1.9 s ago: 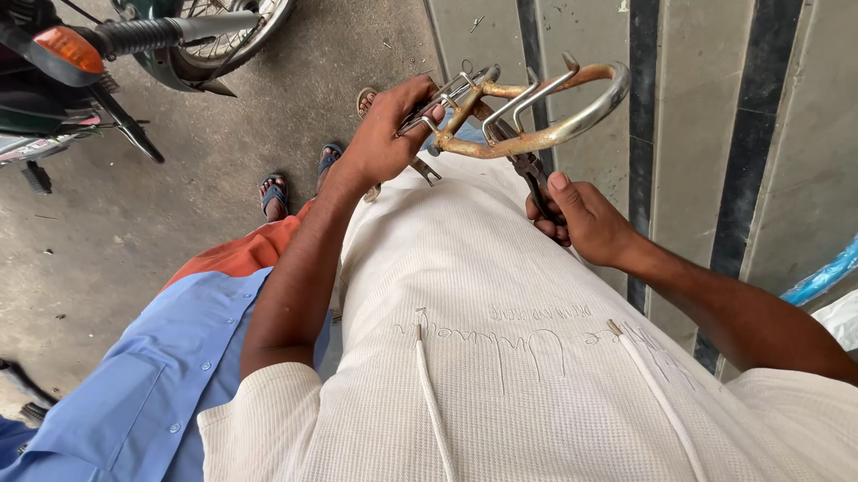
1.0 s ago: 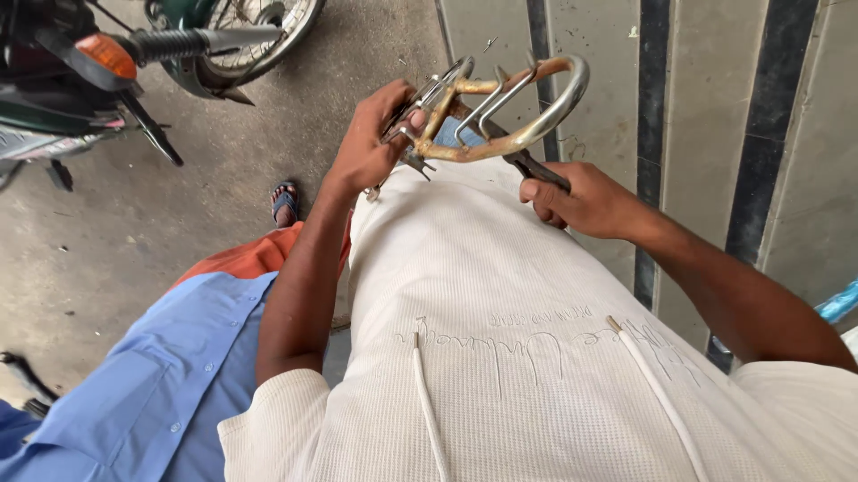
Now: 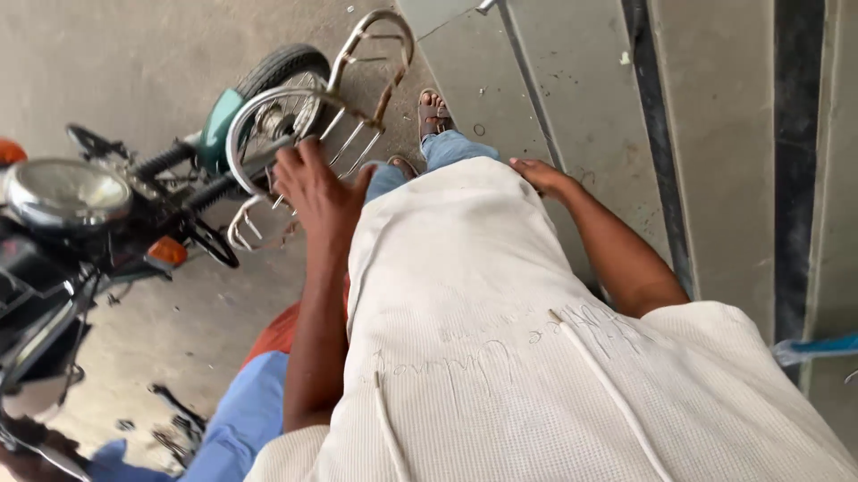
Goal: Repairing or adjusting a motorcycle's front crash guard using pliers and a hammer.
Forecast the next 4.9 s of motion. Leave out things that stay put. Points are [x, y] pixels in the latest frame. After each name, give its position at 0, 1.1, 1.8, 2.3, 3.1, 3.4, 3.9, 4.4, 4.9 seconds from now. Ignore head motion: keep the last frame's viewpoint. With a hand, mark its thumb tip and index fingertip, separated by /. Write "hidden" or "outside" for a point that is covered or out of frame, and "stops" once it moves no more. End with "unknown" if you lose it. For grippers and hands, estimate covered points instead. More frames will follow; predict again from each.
rusty chrome motorcycle guard: [308, 134] [307, 175] [313, 94] [293, 101] [292, 113] [274, 104] [278, 88] [277, 83] [275, 81]
left hand: [371, 171]/[318, 145] [335, 177]/[319, 169] [327, 85]/[309, 80] [288, 92]/[272, 83] [303, 123]/[293, 109] [295, 103]/[282, 99] [298, 91]/[279, 77] [292, 89]/[282, 80] [293, 84]/[278, 83]
right hand: [511, 159]/[506, 169] [282, 59]/[331, 20] outside outside outside outside outside outside outside

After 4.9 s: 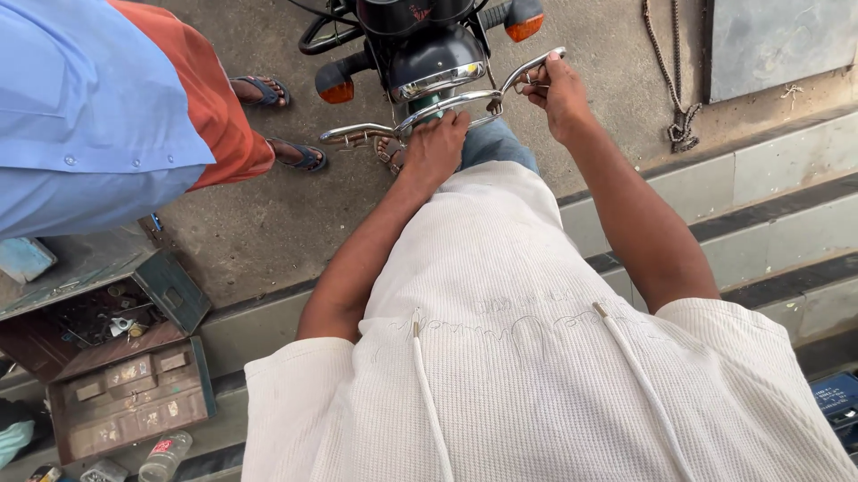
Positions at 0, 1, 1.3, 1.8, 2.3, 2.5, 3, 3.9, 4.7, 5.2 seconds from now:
rusty chrome motorcycle guard: [449, 108] [432, 120] [431, 122] [431, 119] [434, 124] [436, 128] [440, 130] [459, 156] [531, 180] [527, 209]
left hand: [457, 135]/[457, 124] [340, 121]/[322, 140] [336, 129]/[308, 147] [338, 121]/[309, 144] [344, 128]/[310, 139] [346, 130]/[314, 138] [348, 130]/[317, 136] [355, 135]/[313, 132] [517, 196]/[534, 154] [510, 214]/[546, 199]
right hand: [557, 50]/[544, 72] [537, 56]/[529, 82] [537, 57]/[529, 83] [536, 54]/[528, 80] [541, 62]/[532, 87] [541, 66]/[532, 91] [544, 67]/[534, 92] [567, 107]/[552, 128] [516, 202]/[514, 203] [463, 277]/[458, 278]

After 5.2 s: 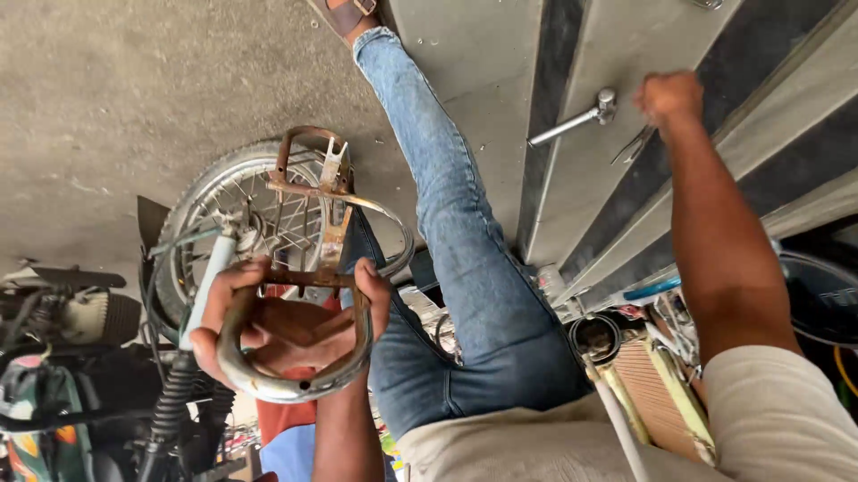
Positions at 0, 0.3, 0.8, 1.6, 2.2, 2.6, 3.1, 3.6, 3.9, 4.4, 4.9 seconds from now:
rusty chrome motorcycle guard: [322, 254] [372, 195] [348, 206] [302, 217] outside hidden outside outside outside outside outside
dark metal pliers: [634, 145] [634, 145] [634, 145] [673, 96] outside hidden outside outside outside outside outside
left hand: [356, 259]/[197, 343] [391, 225]/[296, 246] [356, 225]/[276, 234] [294, 223]/[197, 227] unknown
right hand: [649, 77]/[641, 91] [574, 137]/[585, 136] [628, 111]/[658, 94] [647, 122]/[654, 118] [575, 391]/[577, 344] unknown

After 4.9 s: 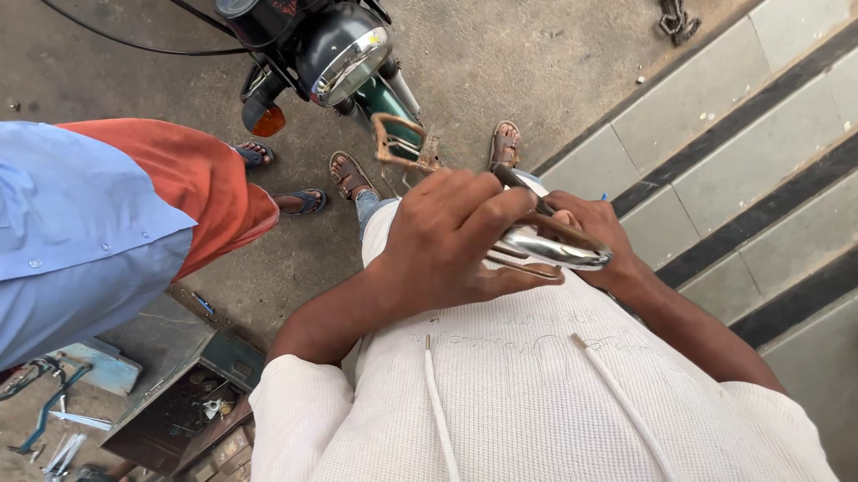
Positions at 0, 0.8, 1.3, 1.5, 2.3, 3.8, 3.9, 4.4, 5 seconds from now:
rusty chrome motorcycle guard: [476, 194] [477, 187] [480, 180] [471, 174] [483, 178] [477, 166] [477, 166] [471, 164] [468, 181]
dark metal pliers: [520, 186] [536, 216] [547, 210] [545, 204] [565, 216] [558, 192] [557, 195] [562, 186] [550, 189]
left hand: [557, 289]/[529, 206] [552, 373]/[487, 304] [562, 354]/[506, 288] [565, 343]/[513, 278] [555, 373]/[500, 304] [546, 367]/[495, 301] [547, 366]/[495, 303] [548, 362]/[502, 302] [552, 359]/[511, 303]
right hand: [546, 215]/[537, 214] [549, 234]/[554, 209] [564, 228]/[571, 231] [563, 222]/[577, 230] [571, 238]/[593, 225] [563, 225]/[556, 154] [561, 225]/[556, 164] [562, 201]/[582, 175] [564, 199]/[571, 186]

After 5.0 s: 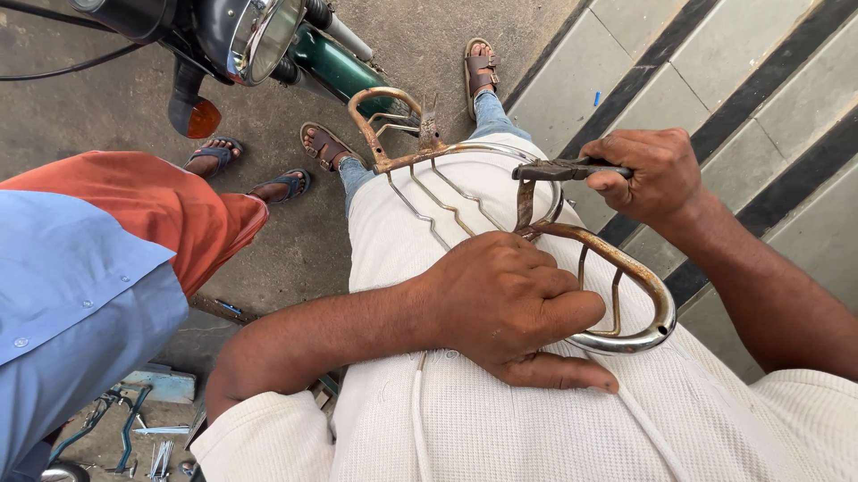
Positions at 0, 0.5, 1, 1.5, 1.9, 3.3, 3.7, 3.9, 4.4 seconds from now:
rusty chrome motorcycle guard: [469, 204] [466, 193] [467, 192] [442, 193] [429, 186] [413, 170] [414, 168] [415, 165] [423, 158]
dark metal pliers: [566, 170] [574, 169] [568, 169] [572, 159] [571, 154] [543, 156] [548, 152] stops
left hand: [598, 390]/[543, 328] [598, 392]/[546, 329] [594, 389]/[542, 331] [662, 313]/[589, 281] [654, 278]/[605, 274] [586, 262]/[574, 242] [587, 263]/[575, 243] [592, 262]/[578, 245] [599, 265]/[582, 245]
right hand: [583, 183]/[589, 158] [569, 184]/[595, 146] [573, 182]/[577, 158] [613, 187]/[585, 126] [591, 186]/[567, 136] [574, 229]/[550, 144] [570, 222]/[554, 139] [581, 238]/[560, 154] [571, 248]/[555, 164]

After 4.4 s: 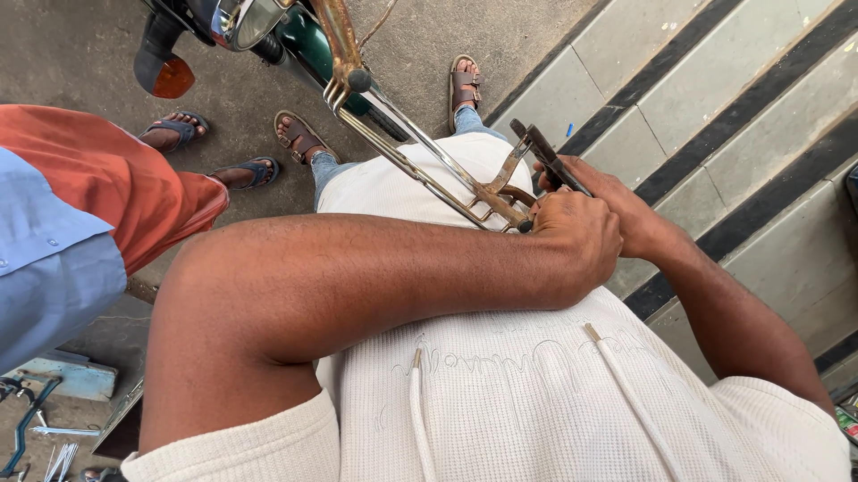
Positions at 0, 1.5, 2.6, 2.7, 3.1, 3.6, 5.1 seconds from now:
rusty chrome motorcycle guard: [416, 150] [468, 18] [465, 116] [466, 136] [448, 102] [433, 96] [432, 91]
dark metal pliers: [544, 154] [620, 117] hidden hidden hidden hidden hidden
left hand: [577, 272]/[562, 252] [562, 152]/[494, 115] [314, 202]/[349, 217] [316, 201]/[348, 218] [322, 170]/[351, 170] [316, 187]/[346, 160] [311, 164]/[335, 153]
right hand: [553, 253]/[544, 170] [610, 128]/[598, 122] outside/[523, 6] outside/[506, 9] outside outside outside

